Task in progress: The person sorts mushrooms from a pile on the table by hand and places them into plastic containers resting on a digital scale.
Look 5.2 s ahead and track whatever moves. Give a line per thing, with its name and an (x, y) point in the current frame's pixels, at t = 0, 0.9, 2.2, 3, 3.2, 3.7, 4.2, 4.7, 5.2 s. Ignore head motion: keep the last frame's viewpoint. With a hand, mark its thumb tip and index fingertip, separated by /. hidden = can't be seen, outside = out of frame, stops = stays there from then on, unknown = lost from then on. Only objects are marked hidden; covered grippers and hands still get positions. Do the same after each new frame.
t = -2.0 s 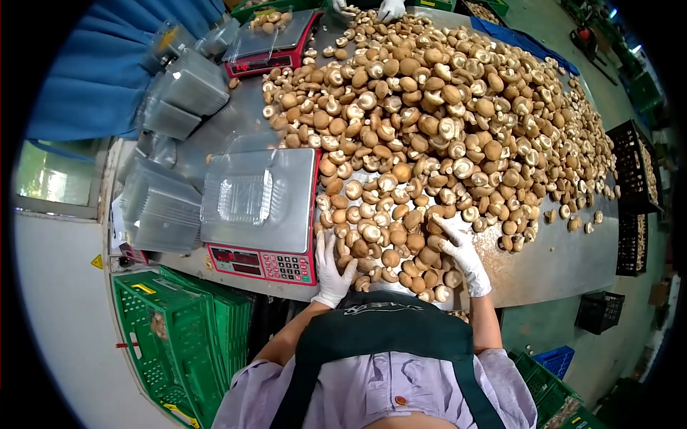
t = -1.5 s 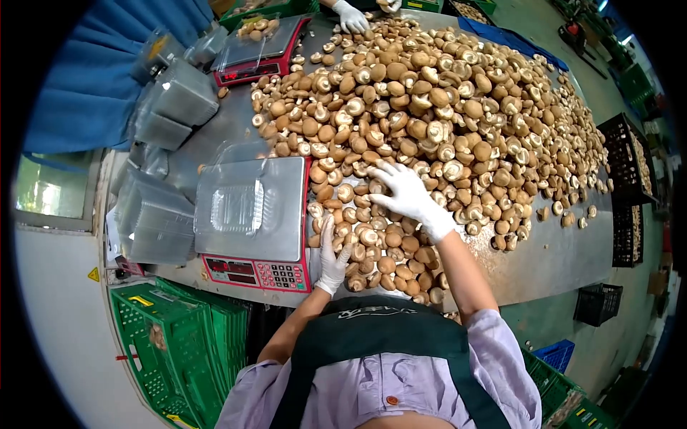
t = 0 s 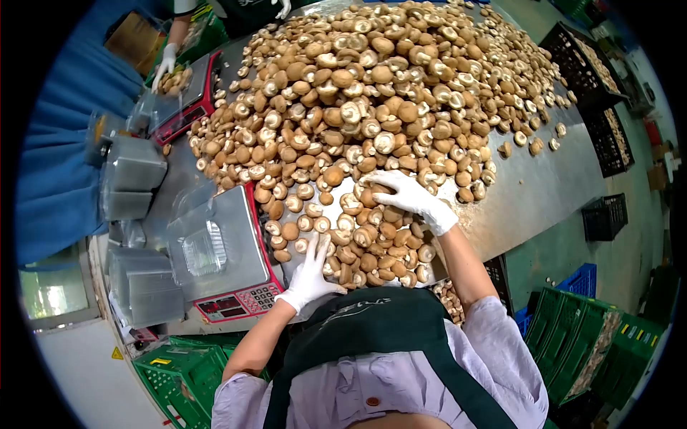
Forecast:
cluster of brown mushrooms: (374, 242) (421, 268) (483, 296) hidden hidden hidden hidden hidden hidden
small cluster of brown mushrooms: hidden hidden hidden (431, 217) (436, 236) (427, 248) (426, 247) (433, 250) (472, 271)
left hand: (343, 291)/(324, 234) (388, 290)/(388, 238) (464, 280)/(476, 253) (428, 248)/(420, 218) (412, 269)/(412, 244) (420, 253)/(415, 220) (379, 286)/(379, 246) (416, 281)/(416, 232) (446, 288)/(476, 267)
right hand: (373, 199)/(368, 181) (399, 227)/(395, 212) (520, 249)/(525, 244) (443, 204)/(444, 188) (457, 197)/(455, 186) (419, 220)/(415, 207) (502, 222)/(502, 211) (426, 220)/(422, 202) (481, 260)/(476, 251)

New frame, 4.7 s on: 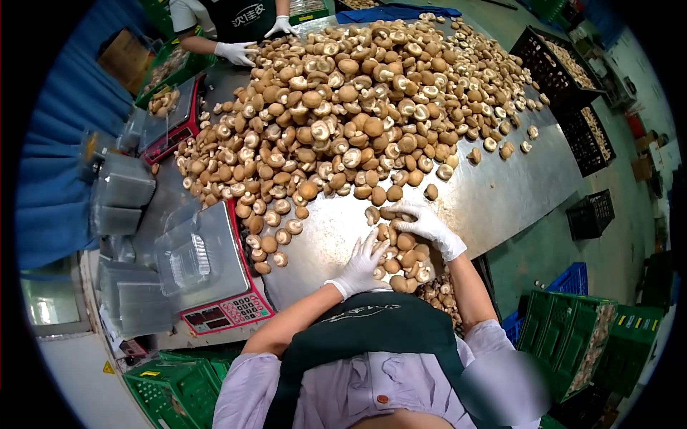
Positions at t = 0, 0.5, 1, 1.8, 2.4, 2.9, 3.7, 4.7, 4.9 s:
small cluster of brown mushrooms: (404, 255) (445, 273) (444, 293) hidden hidden hidden hidden hidden hidden
large bunch of brown mushrooms: hidden hidden (341, 133) (314, 122) (315, 152) (320, 200) (333, 208) (348, 232) (363, 229)
left hand: (391, 287)/(387, 240) (421, 292)/(449, 270) (446, 273)/(456, 266) (319, 140)/(302, 97) (307, 167)/(297, 135) (317, 231)/(302, 199) (288, 192)/(269, 172) (331, 260)/(316, 235) (324, 264)/(312, 246)
right hand: (395, 226)/(390, 210) (454, 263)/(449, 255) (478, 236)/(475, 230) (307, 126)/(319, 86) (308, 158)/(312, 125) (322, 197)/(312, 170) (326, 163)/(322, 145) (362, 238)/(358, 218) (368, 237)/(363, 219)

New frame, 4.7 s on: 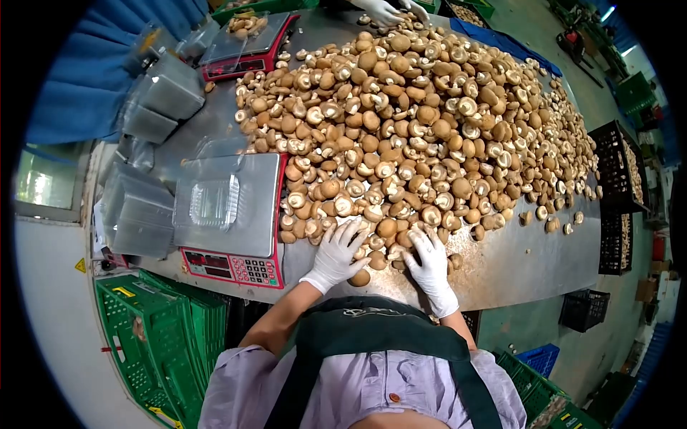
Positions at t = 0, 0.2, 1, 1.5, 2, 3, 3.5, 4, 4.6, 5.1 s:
large bunch of brown mushrooms: (384, 234) (399, 238) (399, 238) (399, 238) (399, 238) (379, 234) (364, 240) (394, 246) hidden hidden
brown mushroom: hidden hidden (468, 268) (518, 319) hidden hidden hidden hidden hidden hidden
handful of mushrooms: hidden hidden hidden hidden hidden hidden hidden hidden (357, 268) (337, 279)
left hand: (366, 260)/(363, 231) (358, 262)/(355, 239) (371, 252)/(372, 239) (371, 250)/(373, 240) (394, 247)/(396, 224) (369, 230)/(364, 201) (334, 250)/(326, 224) (366, 268)/(367, 249) (358, 260)/(363, 244) (324, 265)/(345, 263)
right hand: (405, 253)/(412, 233) (412, 254)/(417, 237) (484, 268)/(472, 261) (523, 321)/(523, 324) (470, 261)/(475, 254) (401, 238)/(404, 220) (397, 225)/(403, 206) (468, 202)/(459, 203) (406, 217)/(413, 196) (384, 281)/(400, 272)

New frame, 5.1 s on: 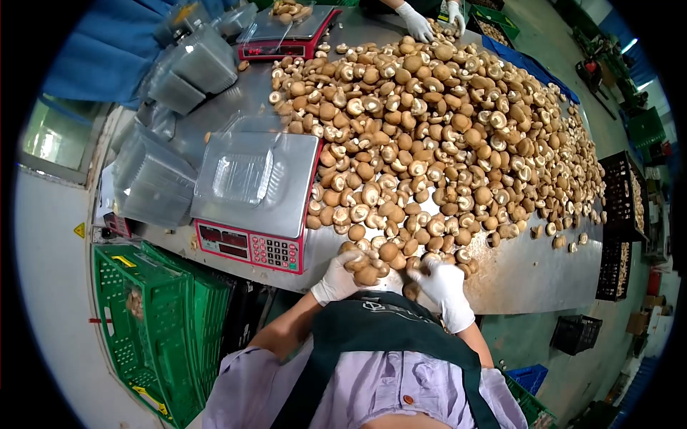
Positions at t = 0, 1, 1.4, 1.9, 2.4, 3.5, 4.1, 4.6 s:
handful of mushrooms: (365, 267) (362, 261) (348, 262) (339, 269) (340, 266) (222, 169) (234, 188) (233, 187)
left hand: (354, 252)/(373, 253) (348, 230)/(383, 241) (341, 235)/(368, 241) (345, 244)/(372, 248) (340, 238)/(364, 248) (211, 155)/(218, 138) (248, 197)/(232, 173) (347, 228)/(350, 212)
right hand: (408, 274)/(423, 268) (404, 271)/(411, 253) (397, 266)/(405, 249) (413, 257)/(416, 252) (394, 257)/(402, 233) (422, 237)/(425, 234) (378, 227)/(384, 223) (449, 235)/(434, 227)

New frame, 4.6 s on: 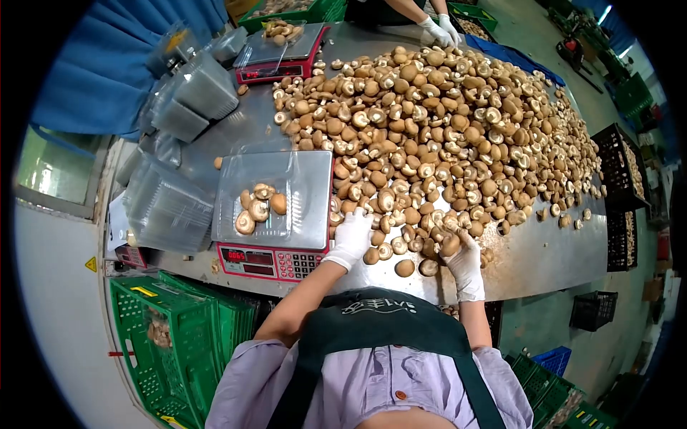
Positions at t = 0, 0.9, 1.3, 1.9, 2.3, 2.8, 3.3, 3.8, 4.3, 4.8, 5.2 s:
handful of mushrooms: hidden (376, 264) (359, 273) (368, 269) (364, 271) (366, 262) (289, 223) (251, 200) stops
left hand: (368, 234)/(368, 219) (361, 236)/(394, 247) (359, 246)/(381, 252) (351, 238)/(384, 245) (355, 249)/(378, 256) (352, 244)/(377, 243) (257, 207)/(284, 189) (266, 214)/(255, 190) (339, 213)/(338, 202) (384, 243)/(387, 236) (357, 234)/(379, 233)
right hand: (464, 227)/(449, 222) (391, 244)/(393, 227) (355, 213)/(351, 209) (369, 245)/(363, 220) (348, 233)/(343, 217) (390, 250)/(374, 229) (405, 236)/(395, 221) (357, 218)/(364, 208) (400, 207)/(392, 203) (397, 184)/(404, 179) (394, 219)/(397, 204)

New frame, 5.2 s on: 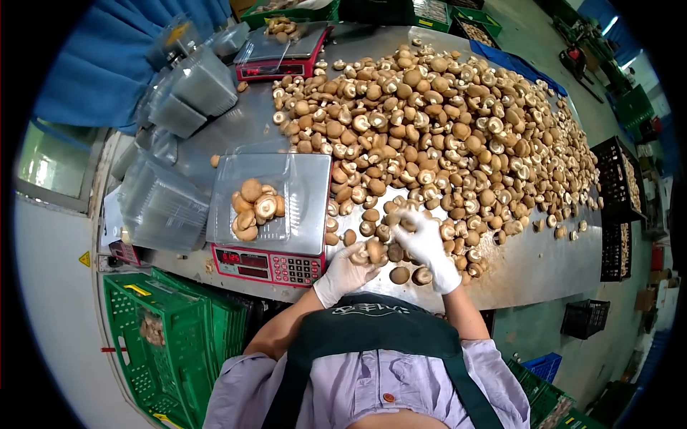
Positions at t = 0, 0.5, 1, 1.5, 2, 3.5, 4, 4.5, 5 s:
handful of mushrooms: (369, 253) (367, 263) (363, 258) (358, 261) (358, 265) (361, 264) (356, 263) (327, 274) (214, 238)
brown mushroom: hidden hidden hidden hidden hidden hidden (342, 196) (375, 204) (360, 207)
left hand: (354, 240)/(376, 240) (357, 242)/(371, 250) (346, 235)/(372, 242) (346, 240)/(360, 247) (356, 242)/(369, 248) (350, 242)/(367, 246) (341, 237)/(360, 245) (318, 254)/(338, 264) (194, 222)/(213, 222)
right hand: (391, 228)/(395, 212) (396, 229)/(402, 207) (420, 215)/(422, 203) (411, 193)/(418, 174) (383, 206)/(394, 192) (339, 206)/(341, 189) (345, 210)/(338, 187) (366, 208)/(368, 198) (357, 215)/(355, 195)

